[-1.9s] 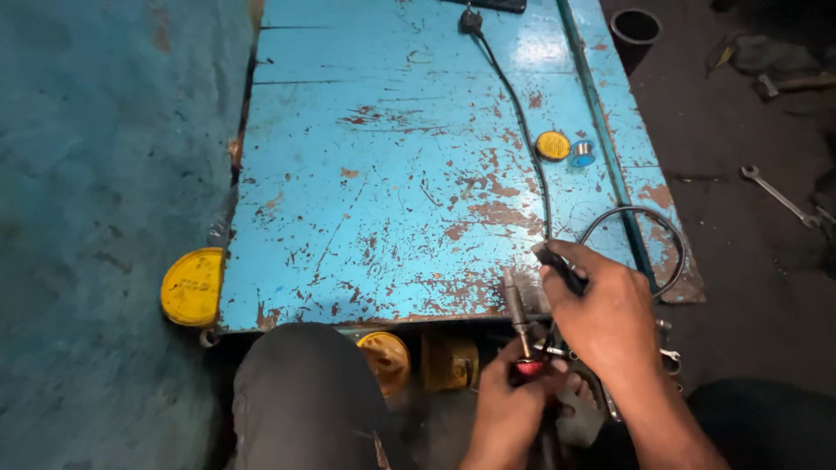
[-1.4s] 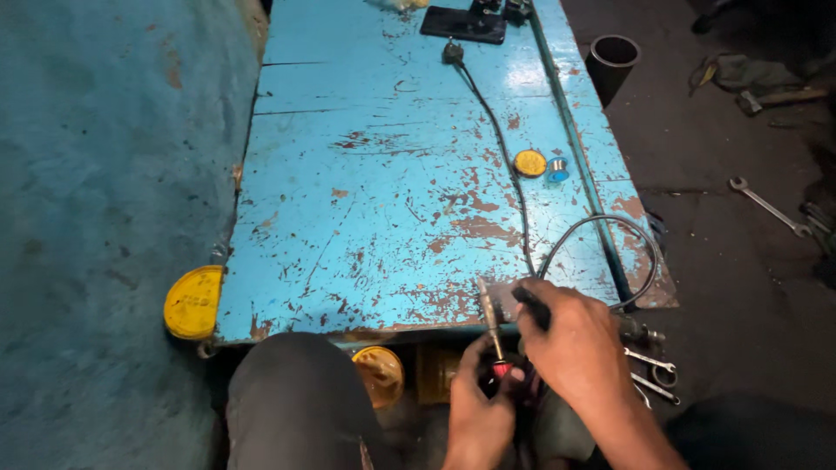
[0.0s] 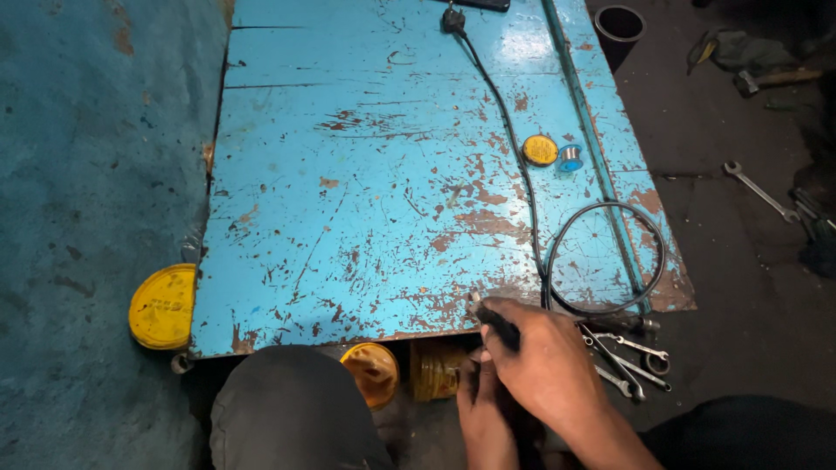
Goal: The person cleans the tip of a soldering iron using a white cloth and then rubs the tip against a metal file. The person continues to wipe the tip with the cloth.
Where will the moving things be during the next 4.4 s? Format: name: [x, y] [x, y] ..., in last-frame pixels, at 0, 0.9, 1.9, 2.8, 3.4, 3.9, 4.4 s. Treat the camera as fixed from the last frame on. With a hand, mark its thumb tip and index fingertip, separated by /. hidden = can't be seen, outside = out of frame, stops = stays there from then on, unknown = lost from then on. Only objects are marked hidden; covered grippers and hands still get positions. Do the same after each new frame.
soldering iron with black cord: [507, 396] [507, 391] [499, 397] [506, 405] [504, 411] [503, 413] [501, 398]
flat dark metal file blade: [498, 325] [487, 309] [480, 323] [491, 331] [482, 331] [477, 336] [476, 322]
left hand: [484, 355]/[497, 349] [496, 367]/[496, 346] [473, 362]/[499, 371] [487, 366]/[516, 369] [479, 377]/[521, 377] [473, 378]/[520, 379] [478, 371]/[520, 404]
right hand: [487, 330]/[489, 298] [481, 306]/[483, 300] [465, 325]/[468, 304] [480, 331]/[482, 310] [473, 332]/[475, 313] [467, 332]/[462, 304] [466, 327]/[468, 309]

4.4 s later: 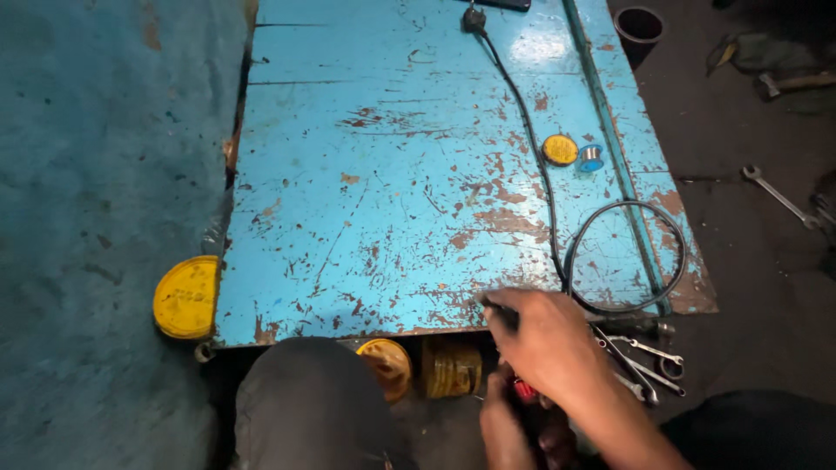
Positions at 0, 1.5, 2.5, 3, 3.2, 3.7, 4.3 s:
soldering iron with black cord: [524, 390] [525, 397] [534, 400] [537, 408] [536, 405] [531, 403] [524, 392]
flat dark metal file blade: [503, 313] [511, 309] [515, 316] [518, 325] [518, 322] [517, 321] [506, 317]
left hand: [501, 363]/[544, 396] [509, 370]/[529, 363] [509, 370]/[530, 361] [514, 373]/[527, 354] [512, 372]/[528, 357] [516, 369]/[530, 362] [521, 366]/[529, 354]
right hand: [493, 317]/[494, 300] [500, 309]/[502, 289] [508, 321]/[506, 298] [506, 322]/[502, 301] [507, 322]/[506, 303] [511, 321]/[511, 300] [504, 318]/[500, 292]

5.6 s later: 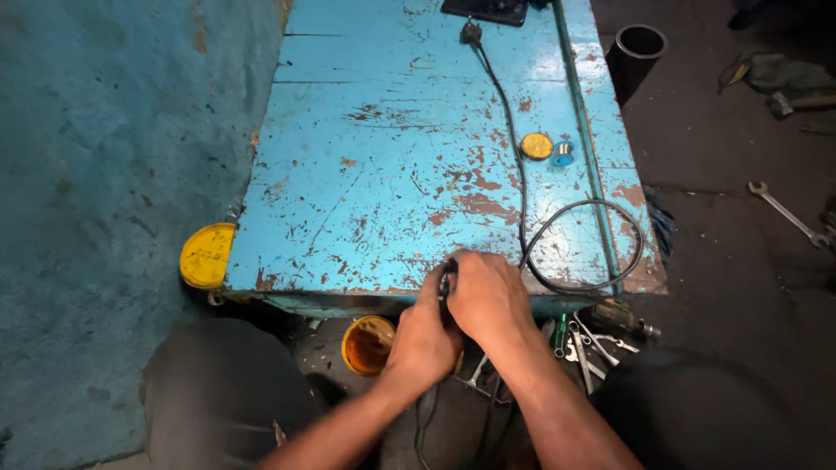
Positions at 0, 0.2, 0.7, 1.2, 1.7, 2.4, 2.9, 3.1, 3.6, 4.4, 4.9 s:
soldering iron with black cord: [444, 326] [442, 323] [453, 282] [442, 291] [464, 317] [456, 300] [443, 239] [431, 245] [395, 248] [392, 214] [400, 209]
flat dark metal file blade: [448, 277] [454, 273] [505, 273] [516, 217] [506, 231] [473, 215] [489, 158] [484, 163] [468, 195] [526, 163] [530, 202]
left hand: [461, 318]/[440, 262] [461, 305]/[441, 255] [471, 274]/[447, 249] [463, 272]/[431, 252] [480, 303]/[463, 296] [452, 268]/[471, 287] [442, 189]/[458, 204] [425, 197]/[444, 208] [423, 221]/[415, 218] [442, 200]/[441, 188] [460, 206]/[455, 197]
right hand: [453, 274]/[459, 267] [459, 275]/[466, 256] [485, 271]/[492, 223] [508, 218]/[503, 193] [482, 234]/[480, 233] [459, 219]/[458, 212] [465, 174]/[466, 167] [468, 178]/[470, 174] [464, 195]/[466, 189] [509, 173]/[505, 186] [509, 204]/[505, 215]

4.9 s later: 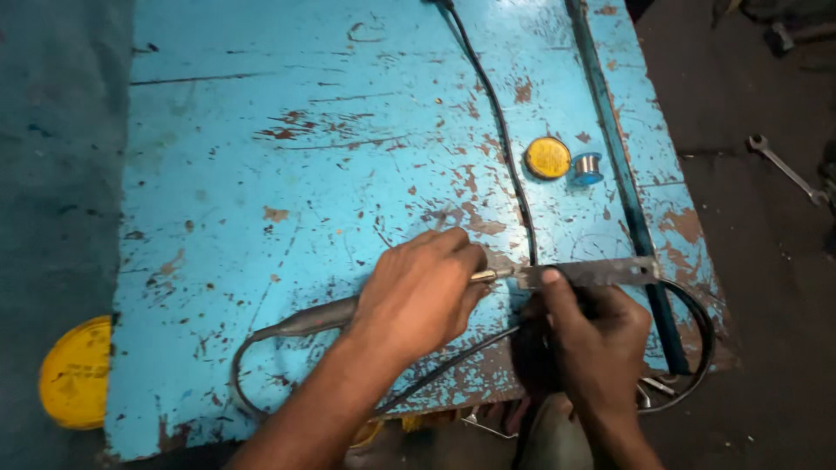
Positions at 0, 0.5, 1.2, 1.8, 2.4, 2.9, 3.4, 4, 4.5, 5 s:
flat dark metal file blade: [588, 274] [581, 256] [574, 252] [584, 257] [566, 265] [561, 265] [565, 258] [563, 257] [573, 256] [569, 251]
right hand: [554, 277]/[545, 289] [544, 264]/[537, 272] [526, 265]/[525, 278] [533, 265]/[530, 274] [526, 269]/[529, 274] [525, 271]/[522, 276] [522, 267]/[517, 277] [519, 268]/[516, 279] [524, 269]/[522, 280] [527, 260]/[522, 273]

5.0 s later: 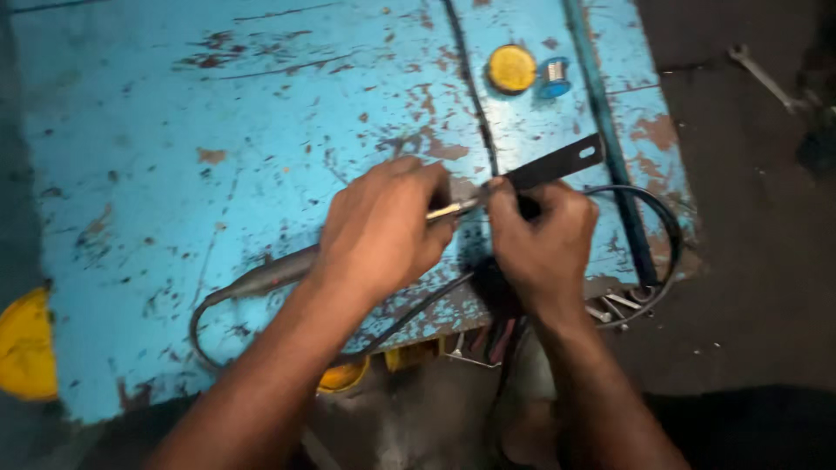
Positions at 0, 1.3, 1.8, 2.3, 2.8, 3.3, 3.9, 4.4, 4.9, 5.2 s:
flat dark metal file blade: [543, 170] [540, 187] [529, 192] [528, 193] [531, 190] [541, 181] [549, 180] [547, 175] [531, 188] [531, 190]
left hand: [449, 230]/[444, 201] [443, 216]/[441, 201] [443, 213]/[446, 198] [444, 212]/[443, 201] [445, 220]/[441, 197] [449, 227]/[445, 200] [447, 224]/[446, 194] [433, 228]/[444, 198] [435, 219]/[441, 199] [435, 220]/[442, 199]

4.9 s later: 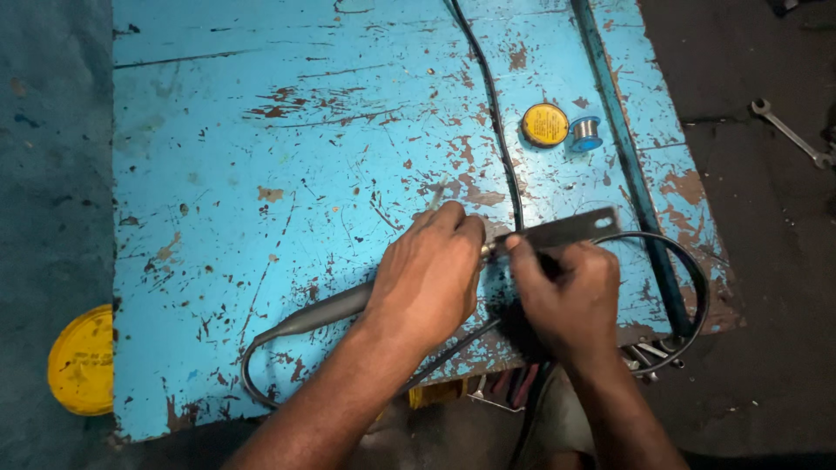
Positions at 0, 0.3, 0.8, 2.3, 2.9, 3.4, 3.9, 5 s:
soldering iron with black cord: [383, 290] [383, 291] [382, 292] [383, 292] [377, 298] [376, 295] [377, 271] [374, 266]
flat dark metal file blade: [556, 232] [556, 235] [548, 242] [567, 223] [552, 233] [541, 238] [574, 228] [549, 235]
left hand: [464, 258]/[471, 239] [465, 259]/[472, 239] [464, 259]/[470, 238] [459, 264]/[463, 245] [460, 267]/[463, 248] [454, 262]/[460, 252] [452, 274]/[460, 253] [451, 263]/[462, 251]

